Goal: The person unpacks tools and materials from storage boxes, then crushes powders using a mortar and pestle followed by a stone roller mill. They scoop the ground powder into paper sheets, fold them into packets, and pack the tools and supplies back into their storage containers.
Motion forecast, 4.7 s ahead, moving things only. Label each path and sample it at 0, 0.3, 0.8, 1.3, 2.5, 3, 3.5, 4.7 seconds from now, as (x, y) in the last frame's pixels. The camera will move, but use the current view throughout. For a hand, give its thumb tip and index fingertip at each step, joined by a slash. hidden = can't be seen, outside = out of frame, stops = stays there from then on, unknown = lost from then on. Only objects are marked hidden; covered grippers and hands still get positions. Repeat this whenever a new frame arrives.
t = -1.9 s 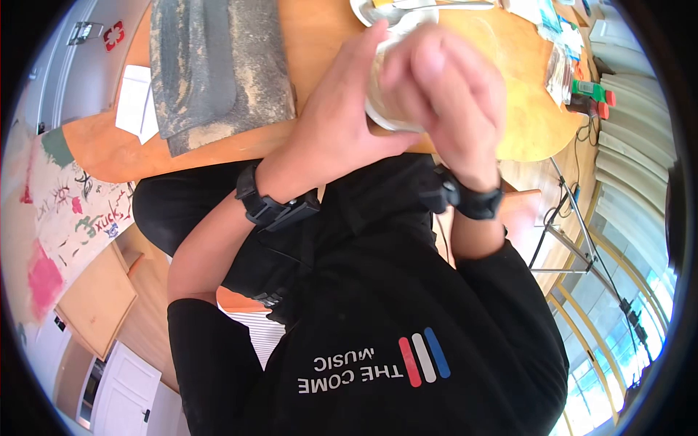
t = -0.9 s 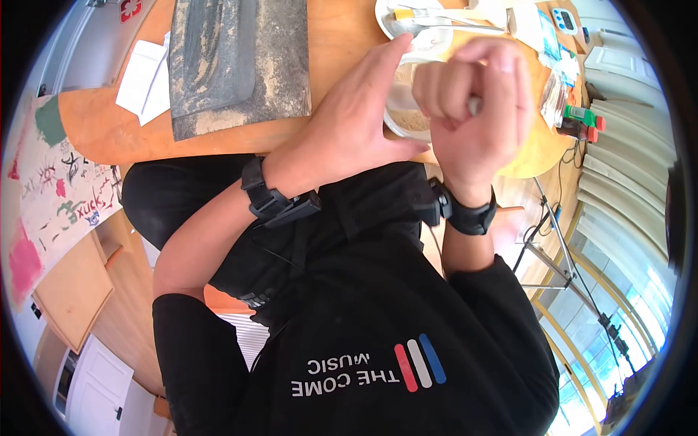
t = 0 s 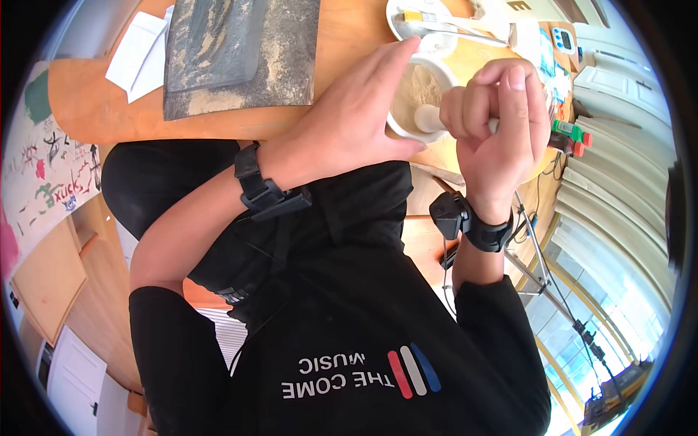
white ceramic pestle: (436, 119) (438, 106) (423, 73) (418, 96) (422, 117) (430, 85) (413, 113) (438, 96)
right hand: (497, 66)/(464, 80) (512, 67)/(479, 76) (508, 42)/(469, 44) (515, 77)/(477, 76) (523, 98)/(487, 97) (513, 46)/(479, 52) (511, 83)/(472, 85) (519, 72)/(487, 74)

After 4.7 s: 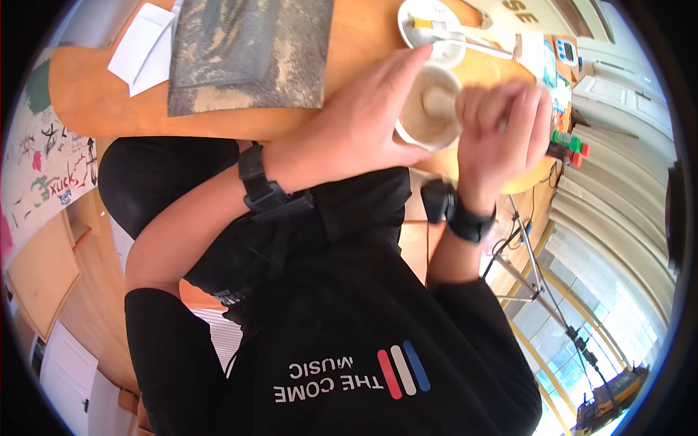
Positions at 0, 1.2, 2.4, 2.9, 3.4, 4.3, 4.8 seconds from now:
white ceramic pestle: (448, 106) (462, 101) (457, 84) (441, 114) (438, 124) (434, 82) (423, 111)
right hand: (529, 86)/(498, 87) (499, 72)/(468, 83) (489, 60)/(463, 50) (506, 88)/(472, 93) (502, 80)/(470, 98) (523, 64)/(488, 60) (519, 89)/(484, 91)

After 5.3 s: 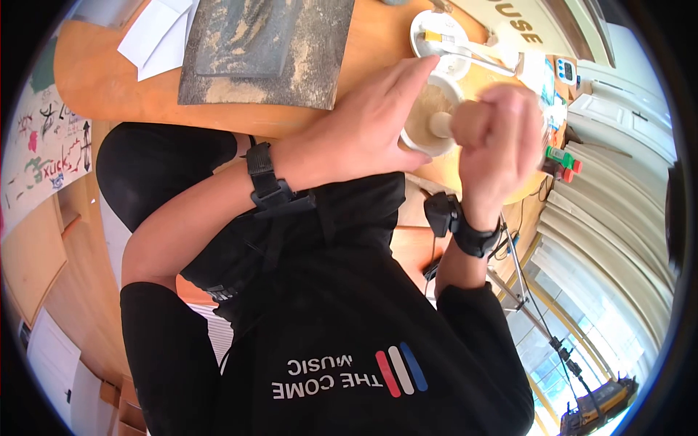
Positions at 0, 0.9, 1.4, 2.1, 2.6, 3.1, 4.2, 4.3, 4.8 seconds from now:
white ceramic pestle: (447, 124) (429, 100) (454, 100) (448, 119) (437, 132) (453, 122) (444, 103) (426, 112) (463, 110)
right hand: (531, 106)/(501, 107) (506, 87)/(477, 85) (522, 80)/(490, 70) (528, 101)/(480, 91) (512, 98)/(467, 90) (535, 114)/(500, 96) (518, 87)/(487, 69) (512, 93)/(478, 80) (520, 79)/(492, 68)

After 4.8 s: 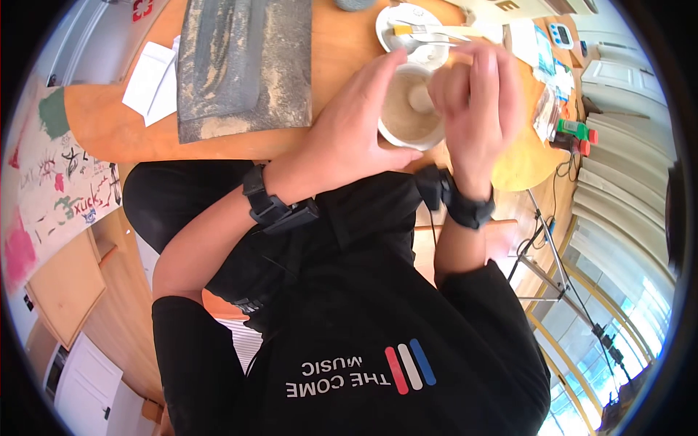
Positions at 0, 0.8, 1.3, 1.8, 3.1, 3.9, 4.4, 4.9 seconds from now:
white ceramic pestle: (429, 98) (409, 115) (402, 118) (417, 90) (428, 123) (417, 82) (402, 92) (410, 86)
right hand: (481, 49)/(448, 46) (451, 55)/(426, 78) (447, 80)/(419, 97) (483, 46)/(440, 54) (462, 66)/(430, 82) (477, 50)/(441, 50) (492, 68)/(449, 60) (477, 47)/(436, 48)

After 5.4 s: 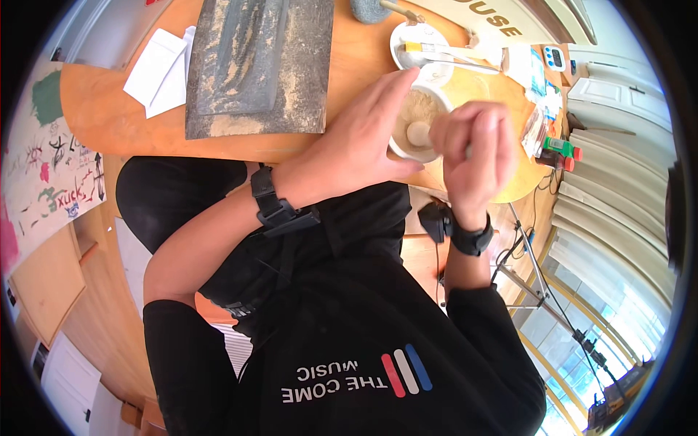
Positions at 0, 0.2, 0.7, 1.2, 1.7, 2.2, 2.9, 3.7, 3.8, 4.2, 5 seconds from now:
white ceramic mortar: (418, 123) (415, 126) (419, 124) (426, 124) (426, 122) (428, 124) (429, 124) (424, 146) (425, 150) (238, 94) (186, 11)
white ceramic pestle: (428, 135) (405, 120) (425, 107) (443, 117) (435, 127) (430, 124) (449, 137) (456, 114) stops
thin metal spatula: hidden hidden hidden (448, 54) (448, 54) (448, 54) (448, 54) (448, 54) (448, 54) (448, 54) (466, 54)
left hand: (415, 160)/(417, 70) (416, 159)/(419, 70) (419, 161)/(421, 70) (420, 162)/(423, 68) (419, 162)/(422, 70) (424, 165)/(436, 70) (423, 160)/(435, 66) (423, 194)/(410, 68) (424, 202)/(408, 62) (303, 174)/outside (191, 63)/outside
right hand: (485, 108)/(456, 109) (468, 89)/(435, 95) (485, 75)/(453, 75) (488, 82)/(461, 87) (453, 135)/(467, 123) (451, 156)/(462, 135) (478, 170)/(484, 149) (485, 127)/(492, 115) (493, 114)/(501, 102) (484, 78)/(486, 70) (502, 53)/(504, 47)

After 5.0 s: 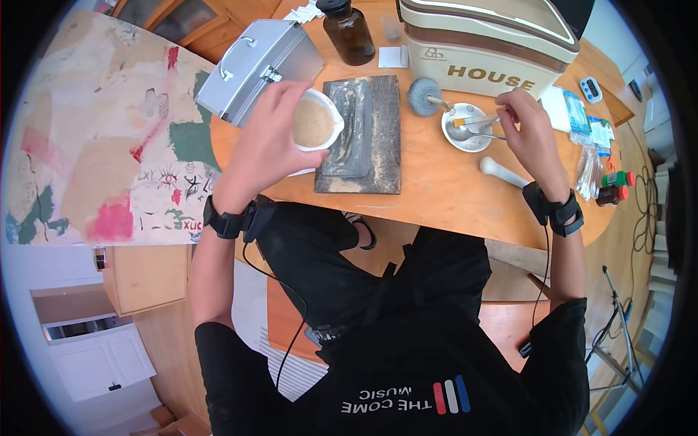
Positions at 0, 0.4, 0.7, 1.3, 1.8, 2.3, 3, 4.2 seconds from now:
white ceramic mortar: (313, 121) (326, 115) (334, 115) (347, 120) (357, 117) (363, 120) (428, 178) (459, 181)
thin metal spatula: (480, 121) (474, 122) (490, 113) (358, 101) (364, 97) (365, 95) (475, 184) (475, 181)
left hand: (318, 145)/(310, 83) (319, 135)/(328, 78) (322, 132)/(330, 88) (329, 130)/(343, 92) (330, 132)/(352, 97) (325, 137)/(348, 107) (399, 208)/(423, 132) (412, 197)/(399, 152)
right hand: (502, 109)/(502, 104) (487, 129)/(485, 125) (505, 125)/(500, 117) (389, 102)/(379, 94) (392, 101)/(385, 93) (395, 116)/(387, 108) (507, 207)/(510, 201) (433, 98)/(445, 109)

